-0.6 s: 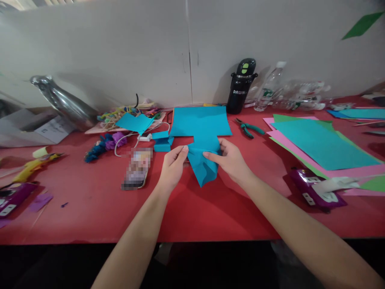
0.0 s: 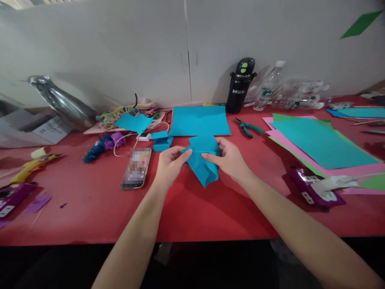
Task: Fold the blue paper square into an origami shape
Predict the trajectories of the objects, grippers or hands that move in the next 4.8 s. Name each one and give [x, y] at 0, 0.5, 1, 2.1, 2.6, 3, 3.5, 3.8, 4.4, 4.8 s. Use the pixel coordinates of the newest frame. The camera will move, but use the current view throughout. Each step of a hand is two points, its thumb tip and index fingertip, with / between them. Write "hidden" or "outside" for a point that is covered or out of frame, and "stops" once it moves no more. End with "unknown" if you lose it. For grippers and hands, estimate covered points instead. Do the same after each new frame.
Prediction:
creased blue origami paper: [203, 161] [196, 141] [202, 141] [190, 135] [204, 145] [209, 151] [209, 154] [210, 156] [216, 159] [216, 163]
left hand: [192, 150]/[192, 154] [182, 145]/[180, 148] [198, 153]/[194, 154] [187, 148]/[181, 150] [189, 153]/[188, 156] [194, 157]/[194, 158] [196, 156]/[195, 159] [195, 155]/[194, 154] [201, 160]/[201, 157] [201, 160]/[200, 159]
right hand: [203, 155]/[206, 143] [218, 147]/[216, 140] [209, 143]/[215, 152] [215, 139]/[217, 152] [214, 146]/[215, 143] [206, 153]/[212, 139] [210, 147]/[214, 137] [212, 148]/[216, 135] [207, 157]/[217, 129] [212, 159]/[215, 149]

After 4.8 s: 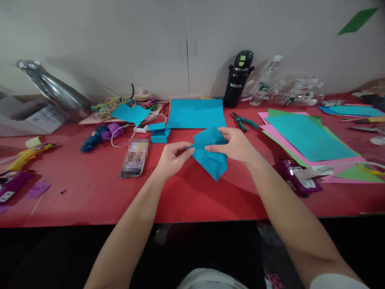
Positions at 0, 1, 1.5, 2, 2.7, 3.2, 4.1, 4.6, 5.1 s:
creased blue origami paper: [210, 153] [200, 148] [209, 154] [204, 153] [196, 146] [206, 140] [198, 155] [203, 156] [202, 148]
left hand: [196, 150]/[195, 150] [186, 147]/[186, 148] [195, 151]/[195, 154] [190, 149]/[190, 151] [181, 143]/[180, 134] [184, 142]/[187, 139] [190, 144]/[191, 148] [196, 147]/[198, 152] [191, 143]/[191, 147]
right hand: [206, 149]/[209, 140] [210, 143]/[213, 139] [203, 150]/[203, 140] [209, 147]/[208, 141] [220, 138]/[216, 125] [204, 143]/[202, 128] [205, 148]/[207, 148] [202, 148]/[201, 151] [207, 143]/[209, 127]

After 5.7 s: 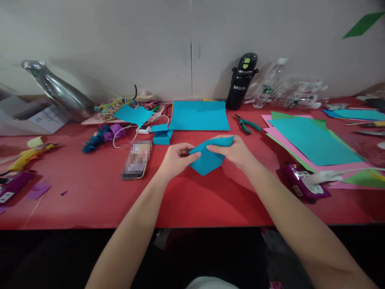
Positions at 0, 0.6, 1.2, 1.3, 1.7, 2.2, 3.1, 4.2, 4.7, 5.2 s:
creased blue origami paper: [209, 156] [207, 159] [204, 156] [205, 150] [202, 142] [201, 144] [200, 147] [201, 155] [203, 157] [206, 159]
left hand: [202, 154]/[199, 153] [203, 155]/[202, 157] [200, 151]/[199, 153] [199, 149]/[197, 151] [195, 144]/[193, 147] [194, 143]/[191, 145] [195, 144]/[192, 146] [195, 155]/[198, 148] [198, 157]/[202, 148] [195, 151]/[197, 146]
right hand: [208, 147]/[209, 145] [209, 145]/[212, 146] [211, 156]/[201, 141] [215, 150]/[210, 127] [211, 144]/[210, 146] [210, 142]/[209, 143] [208, 143]/[205, 133] [198, 154]/[194, 145] [201, 153]/[198, 144] [205, 145]/[201, 142]

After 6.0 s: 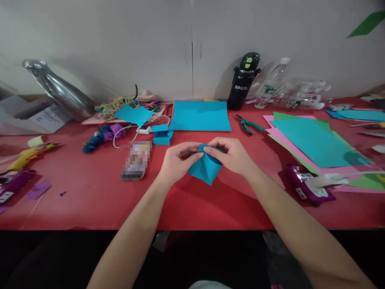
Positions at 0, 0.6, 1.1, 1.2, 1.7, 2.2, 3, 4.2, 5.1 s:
creased blue origami paper: [205, 165] [205, 164] [205, 164] [205, 163] [206, 152] [202, 145] [202, 144] [201, 139] [203, 140]
right hand: [205, 150]/[207, 154] [206, 146]/[206, 151] [207, 146]/[206, 152] [207, 146]/[206, 152] [210, 154]/[202, 152] [211, 151]/[204, 148] stops

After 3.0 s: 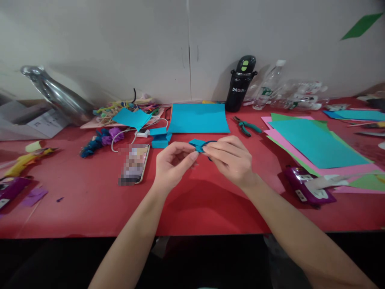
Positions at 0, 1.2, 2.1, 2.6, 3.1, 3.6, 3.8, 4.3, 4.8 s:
left hand: [196, 155]/[195, 151] [199, 155]/[197, 149] [198, 155]/[196, 150] [196, 156]/[197, 149] [198, 155]/[199, 150] [199, 156]/[200, 150] [197, 154]/[200, 151] [187, 146]/[186, 144] [187, 146]/[187, 146]
right hand: [210, 155]/[202, 150] [206, 156]/[199, 152] [209, 153]/[199, 151] [210, 153]/[200, 153] [209, 155]/[199, 153] [210, 156]/[198, 155] [210, 157]/[198, 156] [210, 149]/[206, 143] [209, 150]/[204, 149]

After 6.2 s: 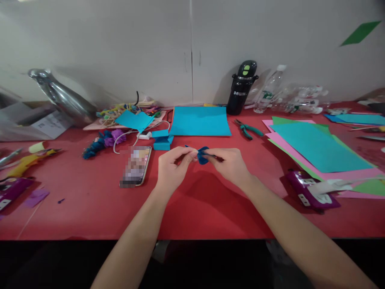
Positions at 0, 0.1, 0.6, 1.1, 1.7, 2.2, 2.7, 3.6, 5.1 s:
creased blue origami paper: [202, 155] [201, 155] [202, 155] [201, 156] [199, 159] [201, 156] [199, 160] [201, 162] [201, 163]
right hand: [207, 156]/[201, 155] [207, 156]/[201, 154] [207, 157]/[201, 156] [207, 158]/[202, 158] [205, 159]/[200, 159] [209, 157]/[201, 154] [205, 163]/[198, 160] [208, 162]/[199, 161] [206, 160]/[204, 159]

